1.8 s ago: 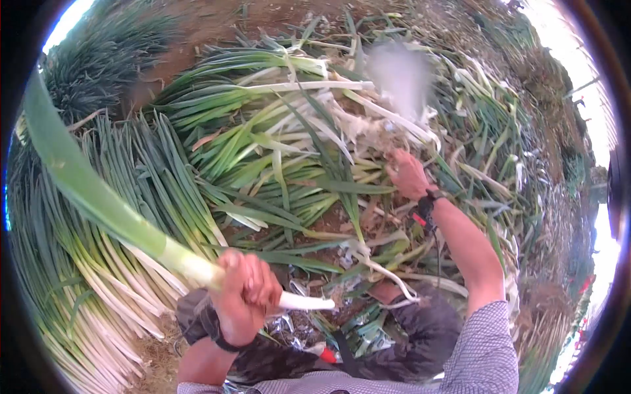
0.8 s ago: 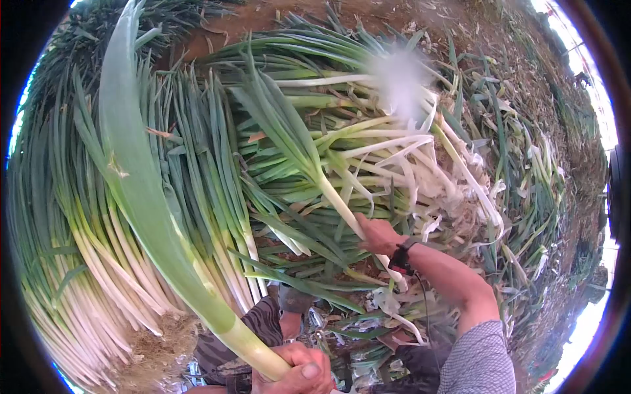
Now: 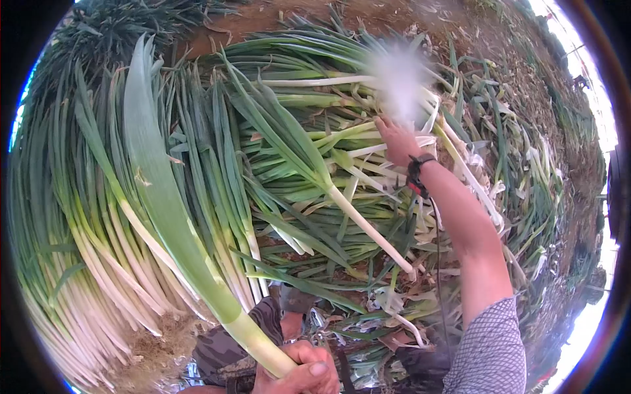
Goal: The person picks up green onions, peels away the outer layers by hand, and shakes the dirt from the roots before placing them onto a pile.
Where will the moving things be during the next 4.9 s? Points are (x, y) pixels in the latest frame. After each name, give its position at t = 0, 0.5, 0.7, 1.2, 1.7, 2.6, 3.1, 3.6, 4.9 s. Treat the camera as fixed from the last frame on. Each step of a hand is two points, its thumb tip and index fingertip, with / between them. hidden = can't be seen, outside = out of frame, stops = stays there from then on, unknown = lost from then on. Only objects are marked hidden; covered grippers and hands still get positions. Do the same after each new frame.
thick peeled green onion: (237, 323) (218, 314) (229, 315) (238, 338) (346, 383) hidden hidden hidden hidden
bunch of slender green onions: (340, 158) (332, 193) (341, 212) (326, 325) outside (369, 390) (336, 347) (342, 338) (329, 326)
left hand: (322, 361)/(312, 375) (301, 362)/(289, 376) (304, 361)/(296, 373) (285, 354)/(279, 366) (361, 373)/(373, 368) outside/(397, 384) (353, 314)/(345, 302) (348, 322)/(351, 317) (342, 335)/(341, 331)
right hand: (394, 145)/(380, 120) (384, 219)/(384, 203) (374, 250)/(381, 241) (347, 368)/(356, 346) outside outside outside outside/(349, 388) outside

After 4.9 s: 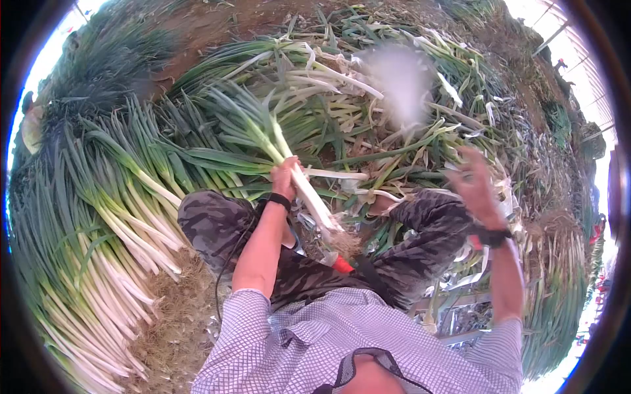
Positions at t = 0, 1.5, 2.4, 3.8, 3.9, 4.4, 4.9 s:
bunch of slender green onions: (286, 160) (322, 167) (318, 165) (318, 170) (318, 173) (313, 182) (312, 181)
left hand: (295, 156)/(296, 160) (323, 159)/(334, 165) (317, 152)/(337, 155) (321, 181)/(332, 193) (321, 192)/(330, 202) (327, 212)/(325, 208) (310, 200)/(327, 200)
right hand: (445, 176)/(449, 156) (465, 145)/(464, 147) (367, 186)/(362, 199) (324, 211)/(320, 213) (324, 211)/(323, 215) (353, 170)/(347, 175) (327, 222)/(321, 225)

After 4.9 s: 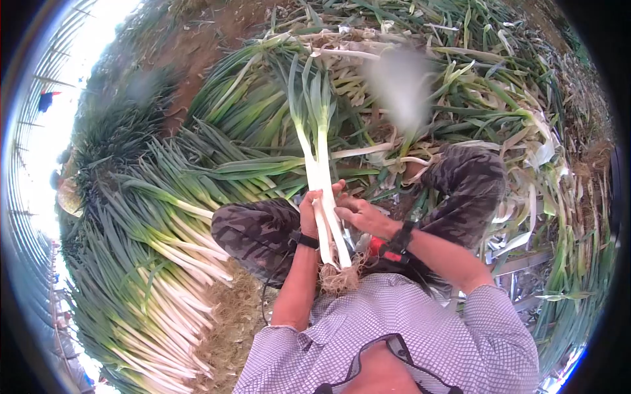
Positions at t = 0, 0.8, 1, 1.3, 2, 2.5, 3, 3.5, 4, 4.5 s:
single long green onion: (294, 163) (294, 163) (294, 163) (294, 163) (294, 163) (294, 163) (272, 139) (286, 111) (300, 104) (172, 116)
bunch of slender green onions: (318, 172) (317, 177) (323, 202) (240, 186) (179, 233) (177, 232) (167, 185) (167, 185) hidden hidden
left hand: (319, 192)/(337, 187) (302, 257)/(291, 236) (298, 282)/(284, 263) (271, 264)/(259, 256) (209, 231)/(208, 245) (202, 232)/(202, 242) (195, 142)/(204, 131) (257, 123)/(270, 122) (297, 75)/(317, 100) (141, 95)/(155, 111)
right hand: (339, 211)/(337, 214) (313, 177)/(306, 185) (311, 201)/(308, 204) (209, 232)/(204, 201) (378, 169)/(379, 165) (379, 159)/(381, 157) (313, 156)/(307, 145) (342, 126)/(344, 120) (457, 93)/(459, 86) (461, 130)/(464, 95)

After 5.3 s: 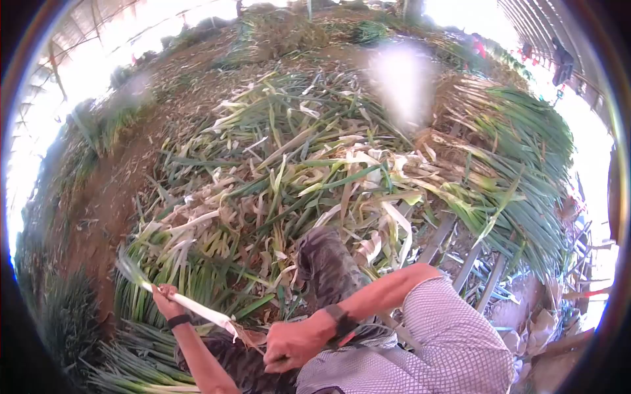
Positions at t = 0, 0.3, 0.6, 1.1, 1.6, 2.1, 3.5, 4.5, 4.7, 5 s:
single long green onion: (170, 295) (153, 293) (114, 302) (119, 387) (153, 376) stops
bunch of thick green onions: hidden hidden hidden hidden hidden hidden (111, 256) (111, 256) (121, 268) (113, 272)
loose green onion leaf and sheath: hidden hidden hidden hidden hidden hidden (166, 242) (115, 241) (127, 243) (138, 222)
left hand: (149, 283)/(158, 288) (133, 280)/(143, 286) (101, 290)/(106, 288) (113, 383)/(118, 384) outside (115, 300)/(118, 292) (142, 269)/(147, 267) (146, 269)/(151, 266) (141, 273)/(144, 269) (138, 275)/(141, 272)
right hand: (270, 365)/(279, 356) (236, 303)/(238, 296) (254, 353)/(258, 348) (280, 318)/(280, 314) (278, 308)/(278, 306) (199, 230)/(199, 227) (191, 242)/(186, 233) (113, 242)/(109, 233) (134, 241)/(131, 236) (139, 208)/(133, 201)

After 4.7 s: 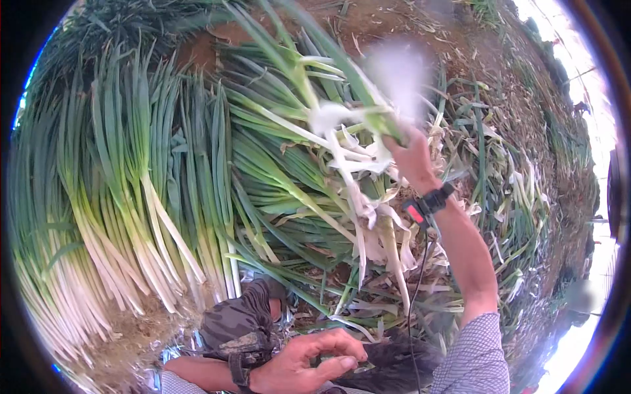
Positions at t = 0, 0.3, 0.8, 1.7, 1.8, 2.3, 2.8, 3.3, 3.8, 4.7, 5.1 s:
bunch of thick green onions: (320, 128) (304, 127) (307, 130) hidden hidden hidden hidden hidden outside hidden (295, 333)
loose green onion leaf and sheath: (375, 110) (415, 121) hidden hidden hidden hidden hidden hidden hidden hidden hidden
left hand: (354, 363)/(365, 360) (349, 363)/(359, 361) (342, 362)/(351, 360) (394, 367)/(392, 341) (416, 389)/(427, 367) outside/(417, 393) (391, 375)/(402, 355) outside (341, 392)/(367, 373) (327, 247)/(323, 234) (306, 216)/(307, 206)
right hand: (387, 135)/(393, 118) (445, 127)/(457, 112) (330, 170)/(342, 140) (400, 388)/(427, 371) outside/(419, 392) outside/(439, 387) outside outside outside outside outside

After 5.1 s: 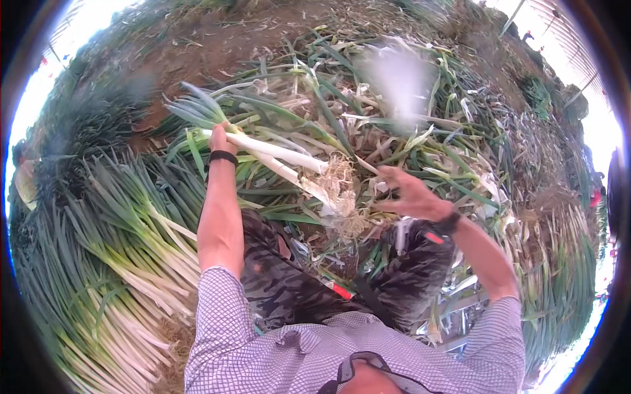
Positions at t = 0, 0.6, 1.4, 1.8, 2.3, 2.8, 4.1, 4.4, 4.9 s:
bunch of thick green onions: (235, 138) (232, 145) (226, 147) (253, 138) (258, 136) (294, 161) (299, 191) (288, 196) (305, 153)
left hand: (226, 121)/(227, 122) (222, 128)/(218, 131) (215, 133)/(213, 134) (244, 114)/(243, 116) (251, 113)/(251, 116) (291, 154)/(304, 153) (301, 206)/(297, 209) (297, 203)/(306, 208) (327, 175)/(328, 178)
right hand: (380, 207)/(382, 171) (415, 216)/(413, 204) (448, 210)/(448, 203) (353, 204)/(352, 185) (395, 256)/(400, 254) (344, 235)/(343, 235) (337, 245)/(333, 229) (329, 266)/(332, 247) (327, 253)/(334, 225)

